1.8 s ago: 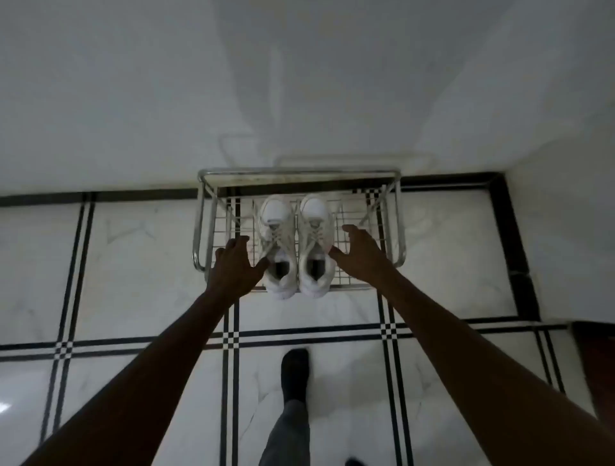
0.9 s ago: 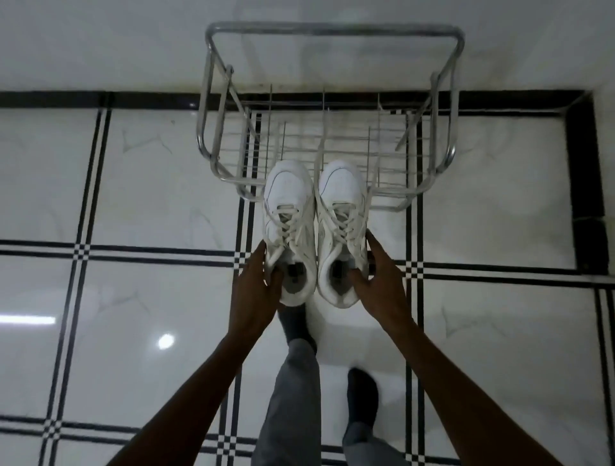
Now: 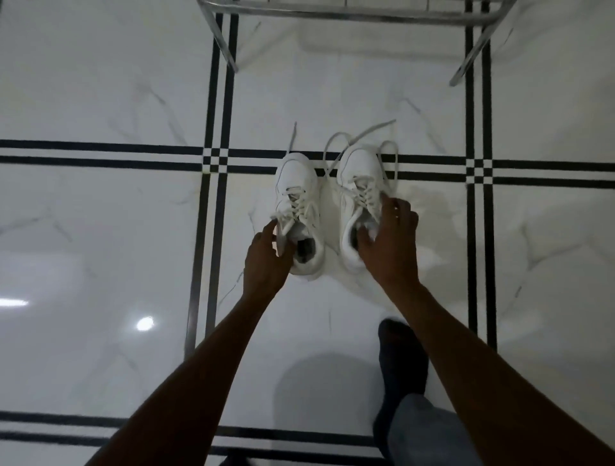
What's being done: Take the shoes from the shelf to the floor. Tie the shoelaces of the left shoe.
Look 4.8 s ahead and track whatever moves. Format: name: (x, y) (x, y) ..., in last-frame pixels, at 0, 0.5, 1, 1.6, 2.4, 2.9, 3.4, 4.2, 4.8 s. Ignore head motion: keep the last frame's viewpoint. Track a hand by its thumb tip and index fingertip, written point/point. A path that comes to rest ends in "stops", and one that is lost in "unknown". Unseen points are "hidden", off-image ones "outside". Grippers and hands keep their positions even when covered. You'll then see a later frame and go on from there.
white sneaker: (299, 214) (297, 221) (293, 225) (296, 229) (294, 232) (291, 237) (292, 232) (295, 224) (297, 223)
left hand: (294, 238)/(277, 219) (291, 231)/(282, 215) (277, 212)/(281, 208) (282, 215)/(280, 219) (272, 197)/(280, 207) (266, 183)/(287, 195) (271, 196)/(271, 195) (275, 219)/(278, 212) (258, 233)/(265, 222)
right hand: (362, 228)/(379, 196) (307, 226)/(311, 215) (303, 202)/(306, 206) (303, 210)/(309, 214) (294, 194)/(295, 194) (274, 206)/(294, 215) (288, 192)/(290, 185) (314, 212)/(305, 209) (316, 221)/(314, 214)

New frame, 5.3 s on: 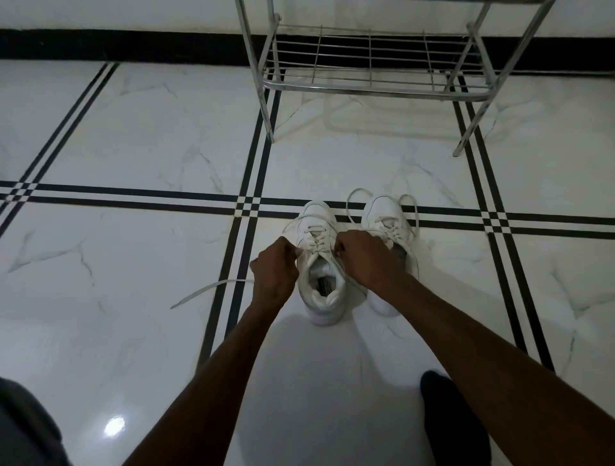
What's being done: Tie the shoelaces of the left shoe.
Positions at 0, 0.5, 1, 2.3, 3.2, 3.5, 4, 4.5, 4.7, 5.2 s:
left hand: (295, 251)/(296, 255) (289, 256)/(293, 255) (289, 267)/(293, 260) (311, 224)/(320, 223) (315, 236)/(303, 223) (307, 234)/(309, 221) (299, 237)/(304, 235) (276, 257)/(278, 255) (285, 252)/(287, 244) (313, 252)/(311, 251)
right hand: (341, 250)/(339, 250) (345, 256)/(343, 253) (344, 259)/(340, 258) (336, 227)/(328, 216) (323, 236)/(321, 234) (328, 236)/(326, 233) (346, 239)/(351, 236) (385, 245)/(384, 242) (341, 250)/(352, 242) (338, 246)/(340, 247)

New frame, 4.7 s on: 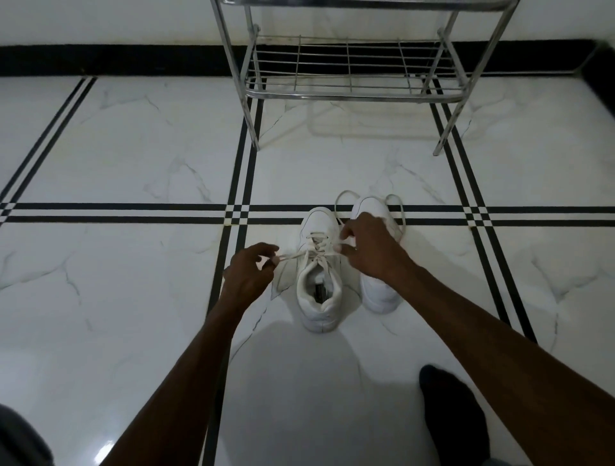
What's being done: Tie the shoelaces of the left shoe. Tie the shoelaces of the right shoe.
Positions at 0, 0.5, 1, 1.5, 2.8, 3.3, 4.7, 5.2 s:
white sneaker: (319, 268) (320, 268) (320, 268) (320, 268) (302, 264) (306, 259) stops
left hand: (278, 257)/(280, 249) (306, 256)/(304, 254) (296, 256)/(299, 254) (281, 263)/(295, 261) (277, 220)/(281, 224) (359, 249)/(370, 225) (373, 235)/(372, 234) (369, 236)/(364, 236)
right hand: (333, 251)/(343, 243) (330, 247)/(332, 248) (322, 263)/(318, 251) (347, 258)/(341, 263) (340, 246)/(334, 240) (404, 243)/(389, 231) (391, 232)/(391, 231) (389, 232)/(388, 231)

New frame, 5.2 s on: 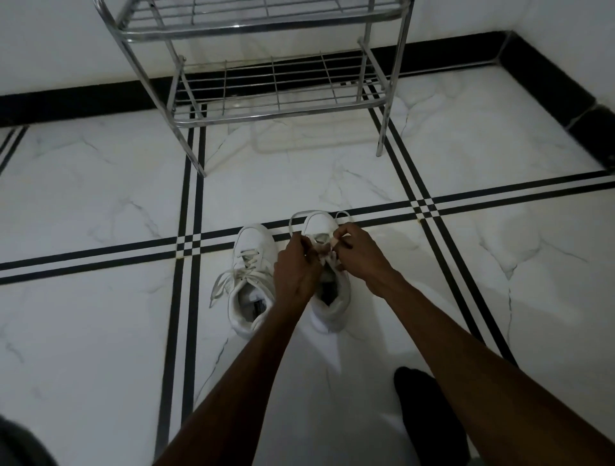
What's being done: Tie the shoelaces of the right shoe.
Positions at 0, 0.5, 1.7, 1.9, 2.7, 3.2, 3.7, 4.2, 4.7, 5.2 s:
left hand: (314, 248)/(311, 248) (307, 211)/(309, 220) (244, 233)/(244, 246) (243, 250)/(236, 257) (295, 255)/(302, 253) (296, 262)/(302, 270) (297, 269)/(302, 276) (294, 219)/(305, 233) (308, 229)/(322, 215) (319, 232)/(303, 209)
right hand: (333, 240)/(331, 239) (314, 245)/(306, 253) (377, 232)/(373, 231) (374, 248)/(374, 264) (356, 257)/(352, 254) (344, 256)/(346, 259) (347, 257)/(349, 259) (338, 215)/(330, 222) (323, 229)/(333, 219) (322, 220)/(318, 222)

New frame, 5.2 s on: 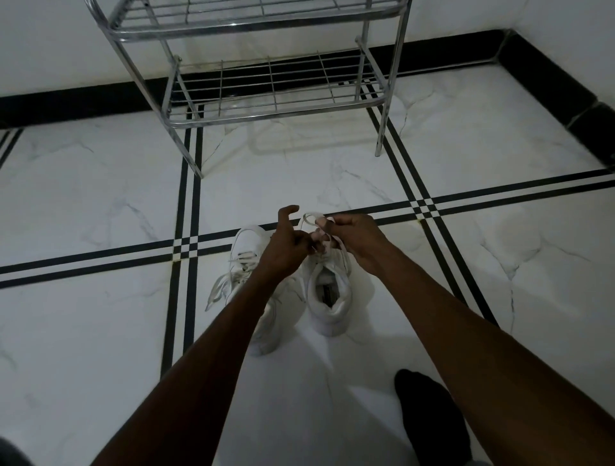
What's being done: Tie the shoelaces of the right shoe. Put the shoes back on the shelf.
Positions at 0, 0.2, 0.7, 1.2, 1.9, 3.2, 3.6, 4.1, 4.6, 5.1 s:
white sneaker: (250, 285) (250, 285) (250, 285) (250, 285) (250, 285) (248, 290) (263, 263) (267, 36) outside outside
white sneaker: (326, 273) (325, 273) (325, 275) (323, 274) (323, 274) (312, 277) (310, 261) (349, 83) outside outside
left hand: (318, 234)/(301, 211) (303, 239)/(292, 221) (306, 250)/(320, 235) (272, 267)/(282, 264) (300, 268)/(306, 257) (248, 304)/(247, 283) (255, 278)/(248, 263) (251, 87)/(238, 84) outside outside
right hand: (320, 222)/(316, 224) (322, 238)/(317, 235) (320, 236)/(322, 230) (368, 261)/(367, 263) (343, 263)/(334, 248) (319, 288)/(324, 259) (319, 268)/(322, 245) (368, 91)/(380, 66) outside outside

